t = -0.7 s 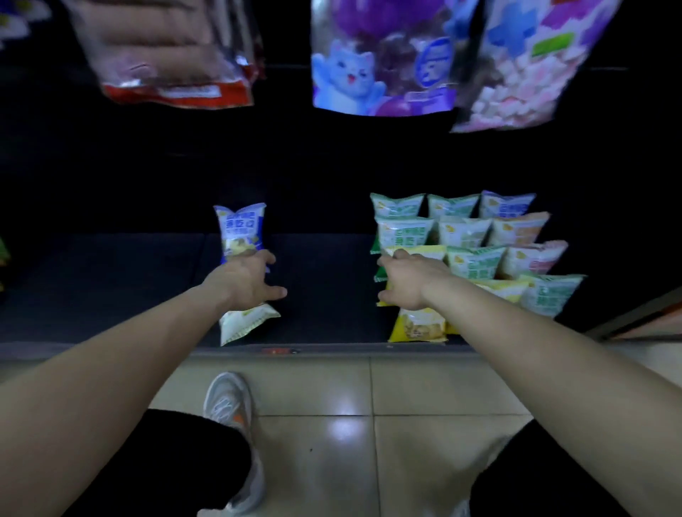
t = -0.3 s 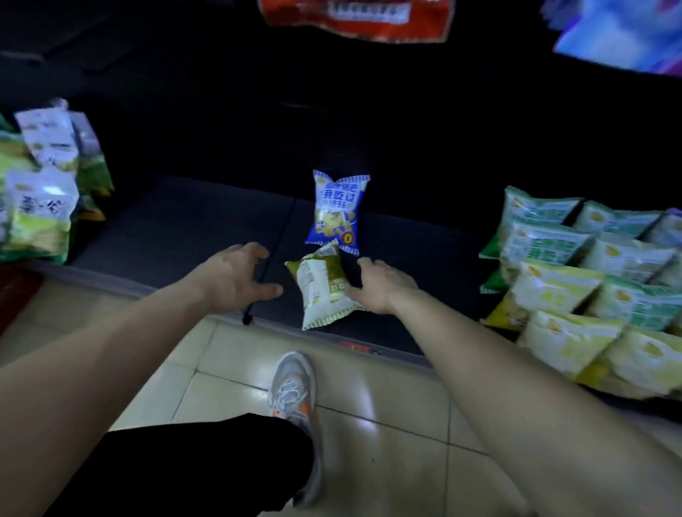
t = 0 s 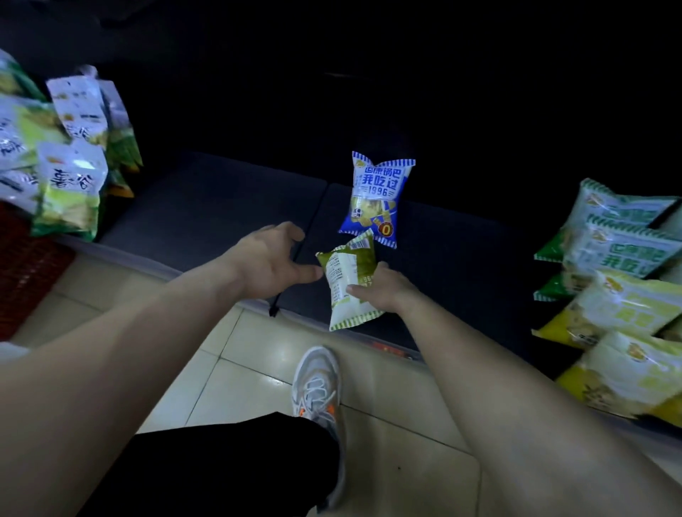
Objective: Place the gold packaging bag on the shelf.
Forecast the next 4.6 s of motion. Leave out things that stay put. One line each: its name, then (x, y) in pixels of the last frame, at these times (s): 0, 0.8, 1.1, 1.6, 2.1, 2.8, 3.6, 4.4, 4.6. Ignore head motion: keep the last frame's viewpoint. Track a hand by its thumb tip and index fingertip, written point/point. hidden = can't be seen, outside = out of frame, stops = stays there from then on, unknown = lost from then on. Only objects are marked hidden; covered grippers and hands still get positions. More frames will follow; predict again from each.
gold and white snack bag: (351, 281) (497, 330) (551, 371) (539, 324) (528, 314) (554, 329) (583, 349) (522, 244) (518, 231)
left hand: (321, 268)/(299, 231) (475, 328)/(473, 241) (575, 408)/(559, 322) (564, 366)/(537, 287) (520, 364)/(507, 295) (540, 320)/(537, 246) (590, 361)/(579, 308) (540, 256)/(529, 204) (532, 238)/(522, 191)
right hand: (348, 288)/(380, 271) (547, 370)/(529, 277) (618, 422)/(587, 314) (674, 320)/(667, 296) (623, 290)/(634, 289) (625, 298)/(615, 293) outside (661, 260)/(675, 222) (645, 248)/(656, 218)

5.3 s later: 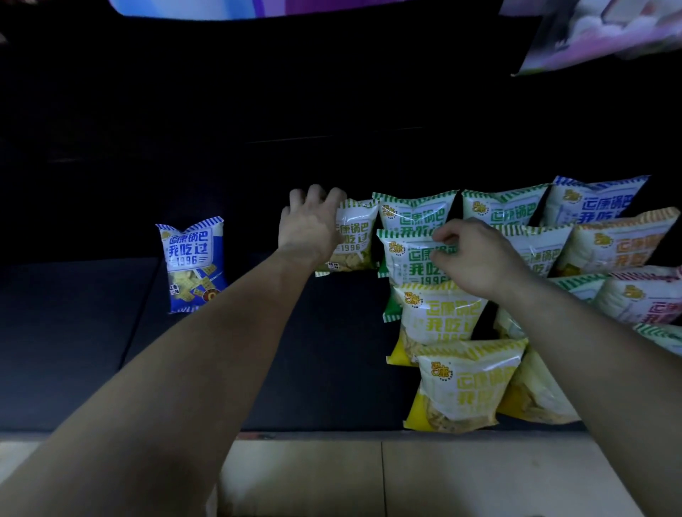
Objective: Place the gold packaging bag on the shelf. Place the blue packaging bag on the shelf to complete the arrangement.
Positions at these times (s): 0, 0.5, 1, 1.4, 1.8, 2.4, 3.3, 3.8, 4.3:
gold and white snack bag: (347, 237) (342, 239) (330, 234) stops
blue and white snack bag: (194, 264) (194, 264) (194, 264) (194, 264) (195, 268) (184, 280) (264, 401) (318, 326) (342, 284)
left hand: (341, 235)/(339, 192) (338, 236)/(328, 187) (217, 284)/(209, 239) (72, 340)/(63, 291) (69, 335)/(58, 293) (67, 350)/(61, 302) outside/(198, 318) (315, 335)/(298, 280) (332, 284)/(323, 242)
right hand: (431, 251)/(434, 233) (420, 251)/(422, 233) (329, 280)/(336, 249) (191, 313)/(211, 273) (175, 288)/(213, 267) (170, 315)/(200, 277) outside/(303, 351) (447, 332)/(457, 266) (436, 295)/(447, 246)

